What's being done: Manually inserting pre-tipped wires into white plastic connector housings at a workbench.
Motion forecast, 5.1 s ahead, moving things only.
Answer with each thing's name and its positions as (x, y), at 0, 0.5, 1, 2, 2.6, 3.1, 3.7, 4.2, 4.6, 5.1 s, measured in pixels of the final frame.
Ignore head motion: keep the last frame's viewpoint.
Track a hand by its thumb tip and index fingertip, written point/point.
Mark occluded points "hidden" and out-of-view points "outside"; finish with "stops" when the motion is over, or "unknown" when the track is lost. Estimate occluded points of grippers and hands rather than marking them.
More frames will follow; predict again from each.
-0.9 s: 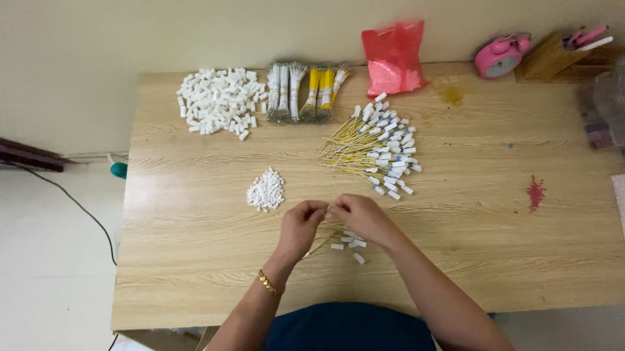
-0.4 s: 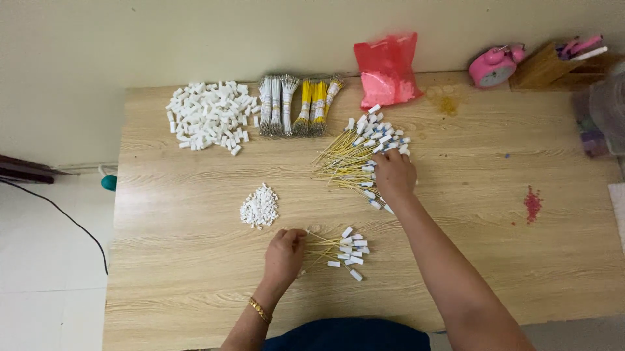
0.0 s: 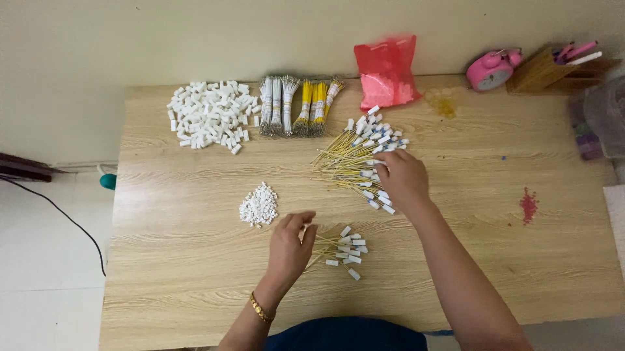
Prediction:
yellow wire with white housing: hidden (377, 184) (357, 213) (347, 222) (343, 231) stops
small white plastic connector: hidden hidden hidden hidden hidden hidden (278, 217) (320, 221) (327, 226) (330, 230)
left hand: (314, 226)/(312, 216) (350, 223)/(346, 199) (336, 225)/(341, 222) (322, 225)/(329, 221) (325, 231)/(327, 235) (275, 221)/(274, 214) (283, 218)/(281, 216) (314, 222)/(321, 217) (318, 227)/(325, 220) (324, 231)/(330, 225)
right hand: (377, 165)/(377, 159) (388, 185)/(391, 178) (377, 213)/(376, 206) (338, 227)/(339, 227) (336, 235)/(340, 234) (337, 232)/(341, 234) (336, 231)/(338, 235) (338, 230)/(341, 233) stops

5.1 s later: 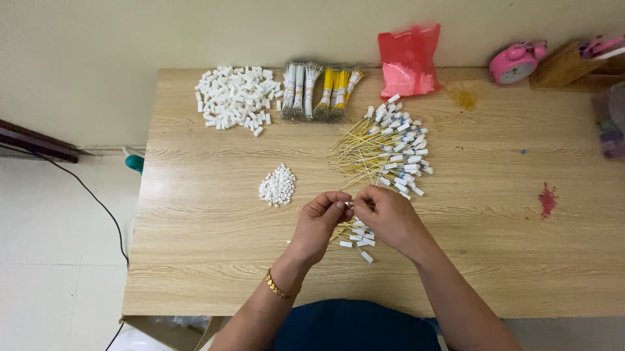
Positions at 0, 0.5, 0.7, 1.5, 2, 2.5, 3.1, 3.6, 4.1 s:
yellow wire with white housing: (365, 205) (358, 209) (345, 216) hidden hidden hidden hidden hidden hidden
yellow wire with white housing: hidden hidden hidden (382, 179) (369, 200) (379, 197) (363, 203) (363, 208) (364, 214)
left hand: (342, 204)/(348, 199) (338, 208)/(343, 206) (322, 216)/(325, 214) (346, 206)/(342, 187) (363, 210)/(363, 198) (339, 207)/(339, 206) (346, 210)/(347, 206) (345, 211)/(345, 210) (272, 206)/(266, 203)
right hand: (357, 204)/(361, 207) (350, 209)/(352, 211) (371, 202)/(375, 201) (392, 191)/(400, 182) (382, 209)/(386, 197) (410, 198)/(413, 183) (355, 205)/(357, 203) (355, 211)/(357, 208) (354, 216)/(357, 218)

